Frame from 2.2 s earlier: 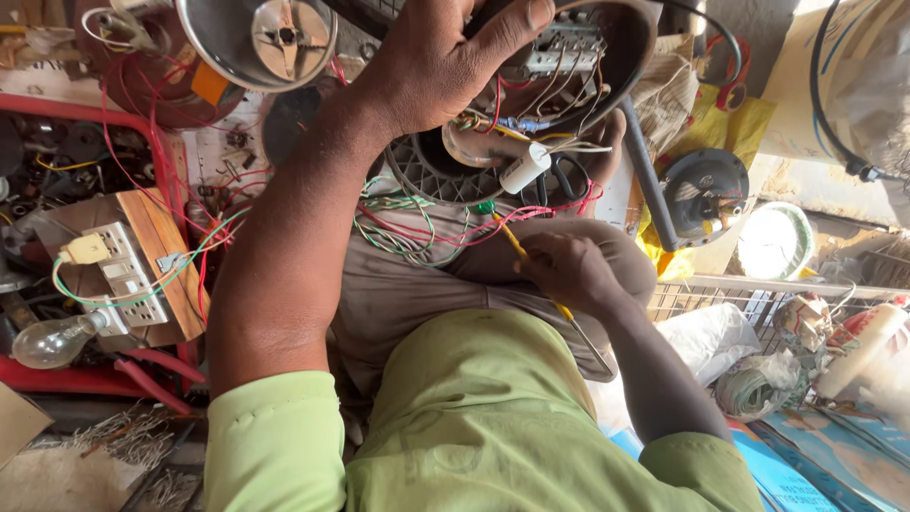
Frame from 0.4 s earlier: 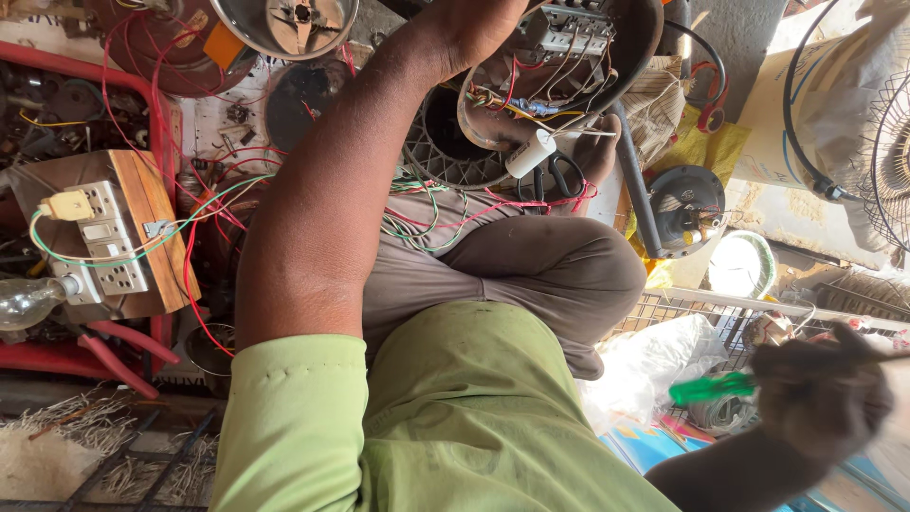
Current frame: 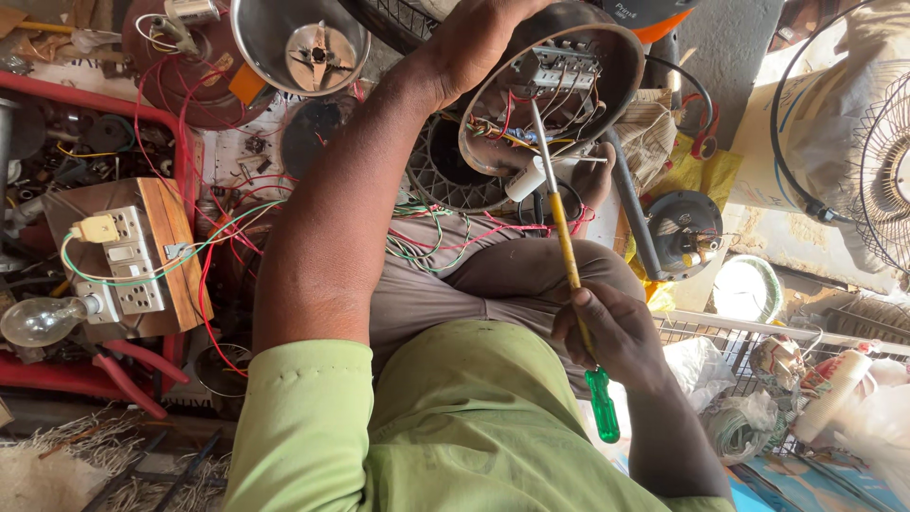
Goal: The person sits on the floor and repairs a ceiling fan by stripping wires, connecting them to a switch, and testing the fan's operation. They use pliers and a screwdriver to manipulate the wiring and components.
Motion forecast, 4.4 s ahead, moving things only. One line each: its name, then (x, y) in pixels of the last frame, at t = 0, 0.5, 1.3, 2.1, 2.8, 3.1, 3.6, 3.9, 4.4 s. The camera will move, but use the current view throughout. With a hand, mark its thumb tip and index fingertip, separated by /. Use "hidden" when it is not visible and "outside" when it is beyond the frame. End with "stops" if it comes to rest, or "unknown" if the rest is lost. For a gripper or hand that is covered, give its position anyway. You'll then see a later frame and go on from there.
yellow screwdriver with green handle: (570, 267) (549, 246) (556, 241) (556, 244) (568, 243) (564, 246) (550, 249) (568, 230) (562, 231)
black table fan with open base: (547, 60) (548, 63) (557, 63) (550, 71) (567, 99) (565, 99) (531, 73) stops
left hand: outside/(559, 16) outside (572, 20)/(553, 41) (584, 27)/(576, 34) (600, 45)/(573, 46) (605, 47)/(574, 42) (275, 36)/(269, 75) (79, 182)/(57, 198) (64, 232)/(60, 229)
right hand: (585, 290)/(560, 308) (560, 254)/(535, 269) (572, 250)/(539, 266) (575, 253)/(551, 274) (590, 267)/(560, 281) (588, 262)/(559, 278) (565, 256)/(538, 273) (584, 249)/(557, 261) (581, 247)/(553, 265)

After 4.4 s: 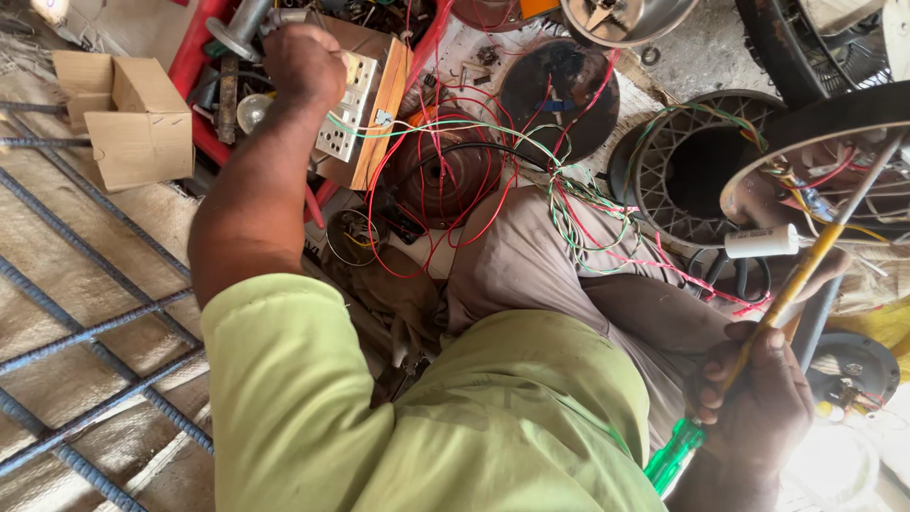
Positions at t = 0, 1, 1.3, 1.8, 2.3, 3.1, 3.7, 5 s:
yellow screwdriver with green handle: (773, 313) (728, 322) (728, 323) (727, 325) (728, 325) (732, 322) stops
black table fan with open base: (860, 135) (900, 151) (890, 151) (882, 156) (889, 157) (889, 155) (885, 159) (898, 155)
left hand: (330, 54)/(330, 51) outside outside outside/(899, 124) outside outside outside/(906, 110) outside
right hand: (784, 340)/(737, 338) (741, 339)/(697, 334) stops

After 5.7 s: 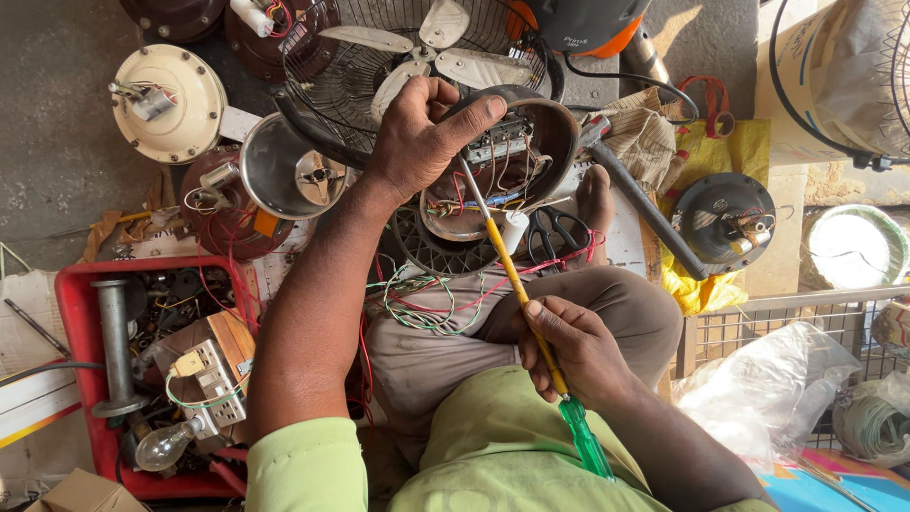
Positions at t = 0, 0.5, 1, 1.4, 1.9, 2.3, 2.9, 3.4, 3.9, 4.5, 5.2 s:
left hand: (490, 112)/(459, 106) (500, 105)/(503, 90) (500, 106)/(503, 100) (494, 104)/(498, 104) (496, 109)/(500, 105) (507, 105)/(501, 111) (513, 92)/(501, 98) (512, 100)/(500, 104) (512, 104)/(505, 108) (512, 108)/(504, 108) (510, 112)/(504, 107)

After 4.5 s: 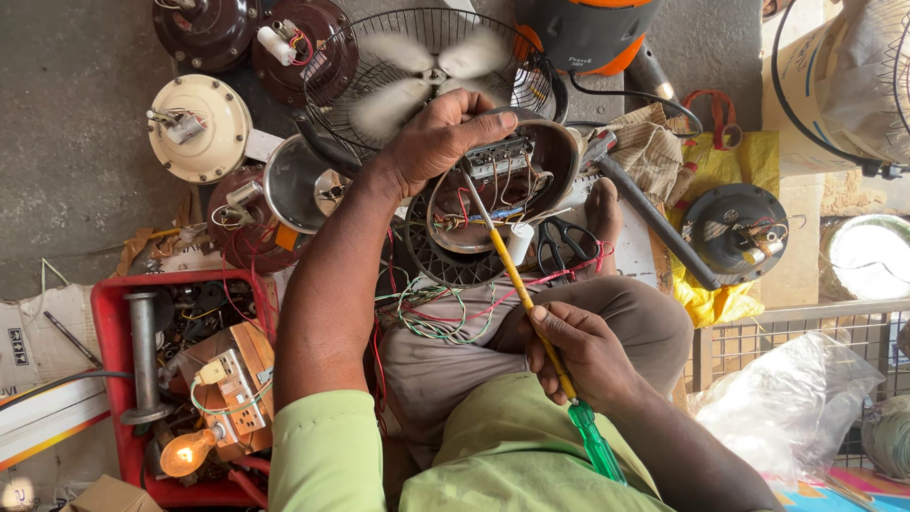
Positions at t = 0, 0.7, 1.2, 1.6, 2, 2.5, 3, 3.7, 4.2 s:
yellow screwdriver with green handle: (530, 309) (532, 308) (537, 307) (591, 379) (614, 380) (629, 385) (625, 387) (629, 390) (635, 381)
black table fan with open base: (495, 148) (497, 151) (495, 152) (498, 182) stops
cream plug with green and white wires: (212, 373) (212, 373) (212, 373) (212, 373) (212, 373) (226, 390) (236, 402) (242, 411) (247, 418)
left hand: (510, 123)/(504, 123) (508, 127)/(504, 123) (506, 127)/(492, 112) (336, 116)/(340, 119) (287, 170)/(284, 174) (228, 351)/(206, 354) (247, 396)/(207, 405) (250, 410)/(238, 414) (253, 412)/(235, 423)
right hand: (543, 309)/(527, 333) (545, 308)/(528, 332) (548, 309)/(534, 332) (606, 395)/(592, 392) (626, 392)/(622, 399) (641, 390)/(651, 409) (630, 391)/(648, 419) (634, 393)/(656, 422) (643, 385)/(662, 413)

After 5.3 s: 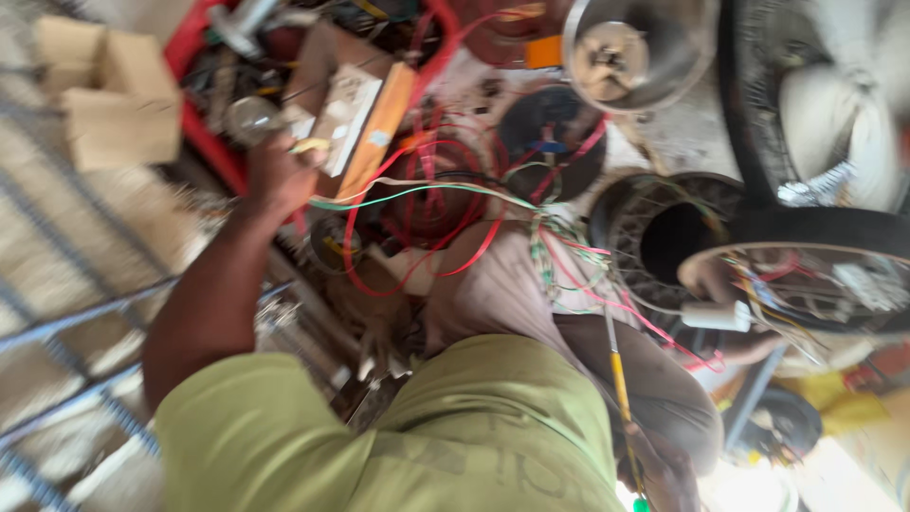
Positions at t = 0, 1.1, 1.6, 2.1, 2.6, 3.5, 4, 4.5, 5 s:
yellow screwdriver with green handle: (626, 415) (626, 420) (629, 421) (630, 424) (630, 425) (619, 415) (638, 419) (667, 386) (667, 386)
black table fan with open base: (839, 242) (839, 242) (839, 242) (839, 242) (839, 242) (839, 242) (840, 230) (833, 229) (835, 222)
cream plug with green and white wires: (310, 146) (295, 168) (295, 168) (295, 169) (295, 166) (409, 135) stops
left hand: (317, 154)/(297, 152) (302, 174)/(292, 173) (301, 176)/(287, 173) (304, 174)/(294, 173) (303, 166)/(291, 164) (795, 248)/(834, 194) (827, 275)/(881, 185) (855, 263)/(905, 186) (837, 251)/(899, 172)
right hand: (620, 405)/(608, 426) (625, 428)/(612, 452) (628, 429)/(615, 455) (629, 429)/(614, 453) (628, 430)/(616, 459) (615, 418)/(601, 442) (623, 429)/(621, 409) outside outside

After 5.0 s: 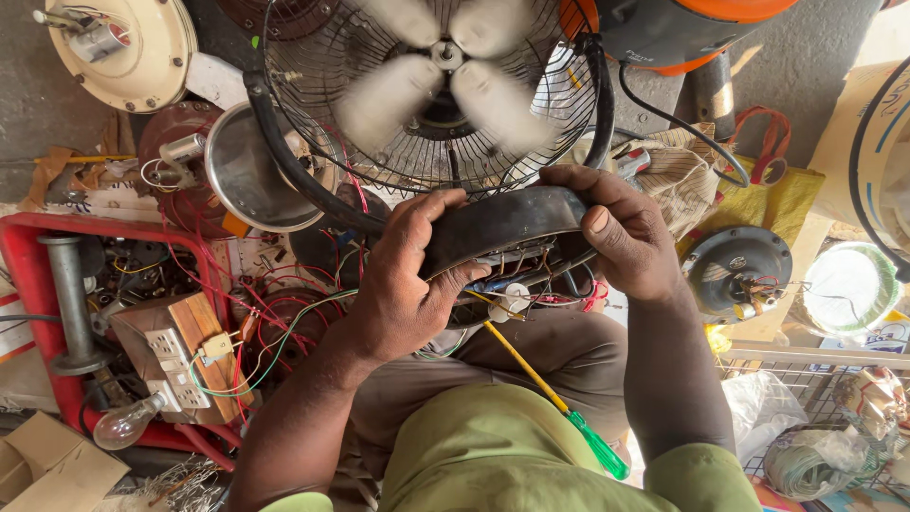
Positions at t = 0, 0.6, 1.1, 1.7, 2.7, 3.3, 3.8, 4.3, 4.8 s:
black table fan with open base: (498, 216) (503, 215) (504, 200) (494, 220) (494, 254) stops
white cylindrical capacitor: (509, 302) (509, 302) (509, 302) (454, 363) (361, 302) (366, 271) (366, 271) (364, 262) (361, 254)
blue-taped wire bundle: hidden (489, 280) (489, 280) (489, 280) (479, 273) (487, 266) (488, 254) (488, 263) (491, 268)
left hand: (483, 267)/(455, 194) (486, 263)/(464, 191) (479, 256)/(462, 194) (469, 266)/(448, 196) (377, 319)/(386, 289) (386, 287)/(391, 256) (390, 283)/(392, 258) (388, 276)/(390, 249) (381, 271)/(388, 243)
right hand: (600, 217)/(550, 177) (600, 213)/(554, 173) (648, 214)/(646, 192) (445, 365)/(455, 343) (490, 274)/(497, 258) (532, 251)/(521, 257) (507, 240)/(499, 243) (463, 274)/(456, 276) (470, 278)/(489, 270)

